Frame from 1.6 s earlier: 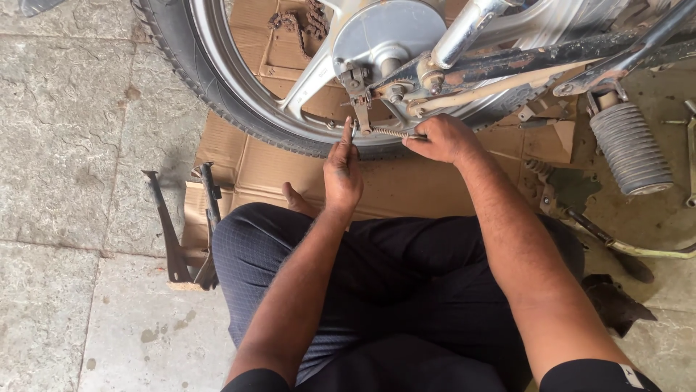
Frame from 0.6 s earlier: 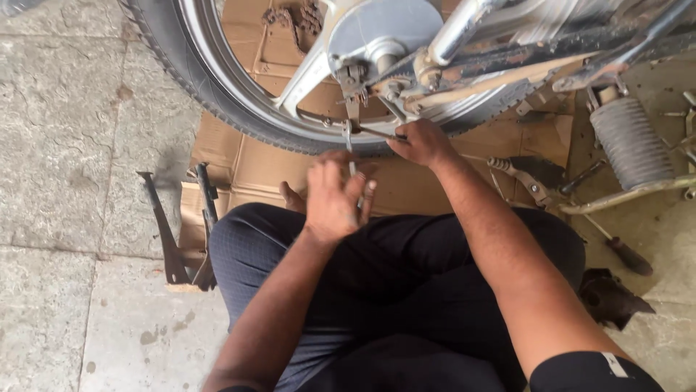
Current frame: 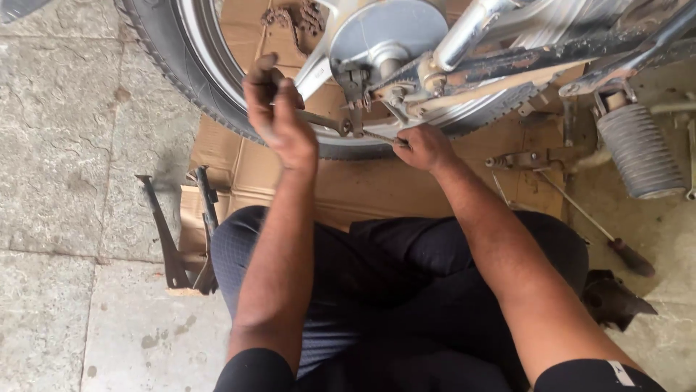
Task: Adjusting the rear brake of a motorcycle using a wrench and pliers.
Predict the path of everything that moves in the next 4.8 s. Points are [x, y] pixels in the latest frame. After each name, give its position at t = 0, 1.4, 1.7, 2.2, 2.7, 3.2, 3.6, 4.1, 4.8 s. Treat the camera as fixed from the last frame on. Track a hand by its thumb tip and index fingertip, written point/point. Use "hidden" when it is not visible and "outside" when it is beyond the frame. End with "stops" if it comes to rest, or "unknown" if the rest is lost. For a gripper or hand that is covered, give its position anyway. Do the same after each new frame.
steel wrench: [309, 118] [314, 140] [321, 156] [368, 168] [307, 123] [332, 132] [332, 133] [302, 138] [337, 140]
brake rod with spring: [422, 147] [437, 147] [436, 144] [449, 135] [444, 126] [454, 110] [460, 107] [476, 100] [459, 104]
metal brake pedal lever: [593, 159] [599, 229] [608, 223] [602, 227] [594, 215] [578, 205] [575, 185] [568, 172] [554, 179]
left hand: [287, 85]/[274, 64] [324, 130]/[334, 128] [319, 145]/[334, 139] [383, 203]/[398, 199] [311, 124]/[319, 119] [348, 132]/[343, 120] [351, 133]/[347, 123] [270, 99]/[285, 92] [319, 161]/[325, 169]
right hand: [394, 145]/[401, 143] [580, 237]/[591, 221] [566, 232]/[575, 215] [564, 231]/[584, 221] [538, 206]/[573, 217] [537, 177]/[564, 188] [542, 156]/[547, 167] [541, 131]/[544, 134] [528, 142]/[533, 149]

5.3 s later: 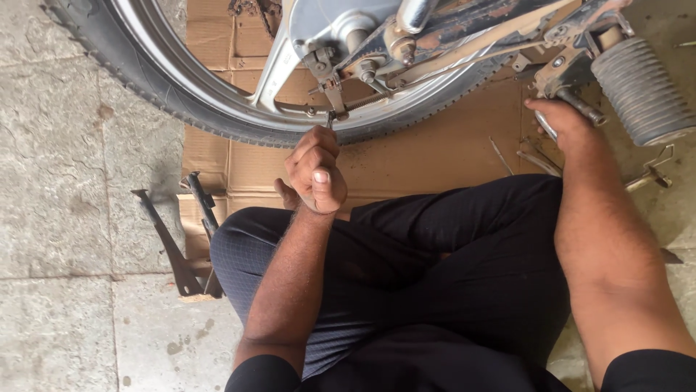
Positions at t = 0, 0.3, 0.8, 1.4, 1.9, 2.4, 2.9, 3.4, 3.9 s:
steel wrench: [328, 131] [335, 131] [324, 127] [295, 93] [295, 94] [317, 125] [336, 141] [337, 137] [333, 131]
left hand: [324, 167]/[329, 171] [325, 171]/[339, 171] [287, 142]/[313, 147] [208, 28]/[247, 54] [228, 12]/[242, 24] [321, 150]/[316, 114] [346, 150]/[331, 121] [339, 134]/[320, 107] [334, 127]/[311, 99]
right hand: [526, 101]/[529, 110] [527, 100]/[530, 108] [529, 100]/[533, 109] [531, 103]/[536, 105] [534, 99]/[537, 103] [532, 98]/[536, 100] [531, 102]/[535, 105] stops

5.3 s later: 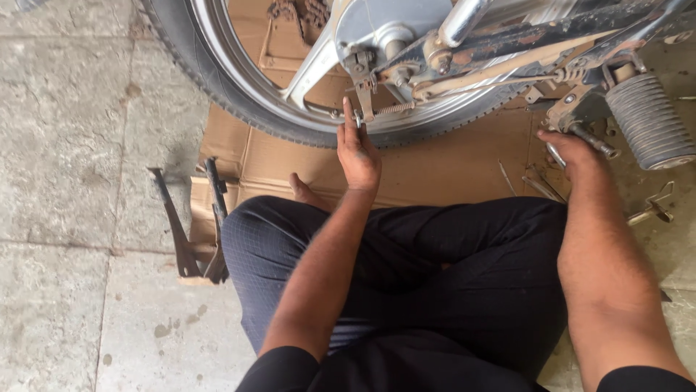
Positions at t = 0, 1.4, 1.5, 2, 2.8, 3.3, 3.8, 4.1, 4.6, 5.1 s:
steel wrench: [358, 131] [328, 90] [322, 63] [323, 93] [322, 110] [357, 150] [385, 132] [338, 100] [324, 94] [326, 118]
brake rod with spring: [465, 90] [458, 96] [455, 94] [454, 91] [447, 97] [448, 100] [448, 98] [448, 102] [452, 87] [449, 101]
small brake adjuster nut: [359, 118] [368, 113] [361, 113] [354, 111] [349, 117] [355, 120] [387, 108] [367, 124] [359, 112] [356, 127]
left hand: [360, 128]/[344, 98] [326, 55]/[299, 37] [315, 21]/[283, 5] [308, 61]/[294, 60] [328, 116]/[310, 104] [370, 176]/[353, 154] [371, 147]/[383, 119] [298, 19]/[297, 11] [298, 49]/[296, 47] [342, 118]/[307, 102]

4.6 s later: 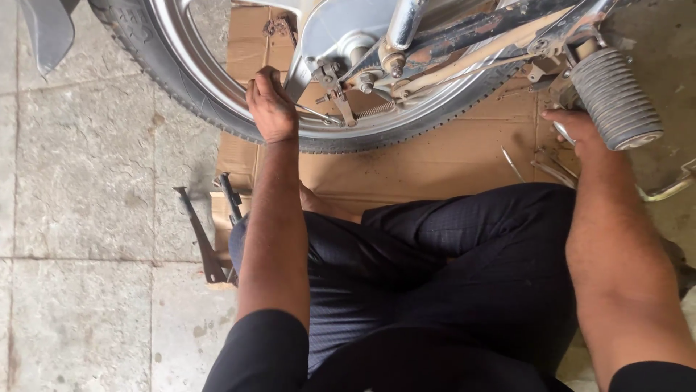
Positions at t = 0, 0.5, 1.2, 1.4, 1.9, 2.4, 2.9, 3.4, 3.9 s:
steel wrench: [304, 110] [307, 132] [334, 166] [342, 181] [309, 117] [301, 113] [302, 120] [311, 120] [320, 117]
brake rod with spring: [446, 81] [447, 95] [440, 102] [445, 102] [447, 95] [446, 91] [448, 90] [460, 79] hidden
metal brake pedal lever: [570, 139] [568, 151] [555, 156] [560, 158] [563, 154] [563, 153] [565, 151] [571, 148] hidden
small brake adjuster nut: [339, 122] [337, 136] [334, 144] [334, 141] [331, 134] [336, 131] [334, 132] [341, 126] [347, 120]
left hand: [274, 74]/[272, 72] [320, 130]/[290, 119] [336, 167]/[335, 170] [366, 195]/[343, 176] [277, 102]/[268, 72] [271, 64]/[268, 63] [319, 125]/[288, 97] [315, 125]/[298, 106] [341, 126]/[303, 103]
right hand: [543, 117]/[562, 112] [540, 127]/[547, 128] [529, 135]/[546, 121] [534, 132]/[546, 124] [532, 129]/[539, 130] [532, 130]/[540, 133] [535, 129]/[544, 135] [537, 127]/[556, 111] unknown

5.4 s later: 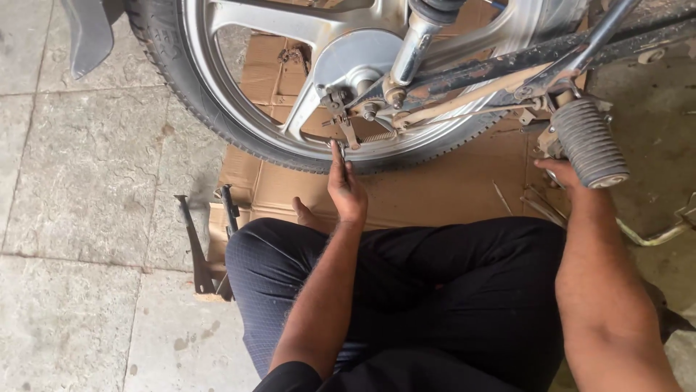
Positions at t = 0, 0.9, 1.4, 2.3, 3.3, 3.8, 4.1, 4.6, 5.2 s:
steel wrench: [344, 163] [344, 152] [349, 159] [305, 130] [285, 131] [318, 171] [334, 163] [340, 159] [343, 156]
left hand: [348, 162]/[332, 140] [346, 154]/[333, 129] [355, 162]/[358, 169] [257, 92]/[255, 72] [271, 151]/[276, 152] [332, 171]/[319, 148] [341, 171]/[328, 141] [345, 167]/[333, 137] [347, 164]/[335, 135]
right hand: [532, 162]/[574, 116] [534, 156]/[548, 153] [534, 158]/[544, 156] [532, 162]/[550, 155] [536, 162]/[549, 160] [535, 164]/[541, 167] stops

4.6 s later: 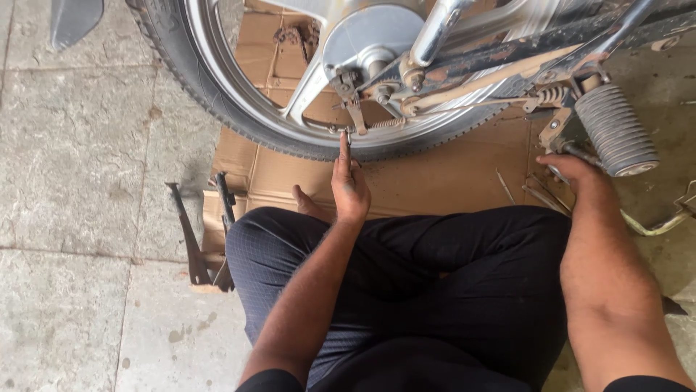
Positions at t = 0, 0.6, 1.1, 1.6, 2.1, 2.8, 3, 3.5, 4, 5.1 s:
steel wrench: [349, 156] [352, 153] [348, 154] [355, 153] [350, 151] [353, 155] [357, 161] [363, 157] [314, 106] [348, 155]
brake rod with spring: [455, 108] [455, 107] [454, 106] [454, 108] [452, 109] [451, 105] [451, 107] [447, 110] [435, 109] [446, 106]
small brake adjuster nut: [349, 131] [351, 130] [348, 130] [352, 131] [349, 131] [351, 124] [352, 128] [368, 123] [343, 130] [348, 130]
left hand: [353, 164]/[342, 133] [356, 161]/[345, 131] [355, 162]/[340, 132] [359, 166]/[347, 134] [354, 160]/[342, 130] [363, 171]/[356, 157] [372, 178]/[358, 160] [348, 149]/[351, 118] [271, 42]/[268, 41] [353, 164]/[339, 131]

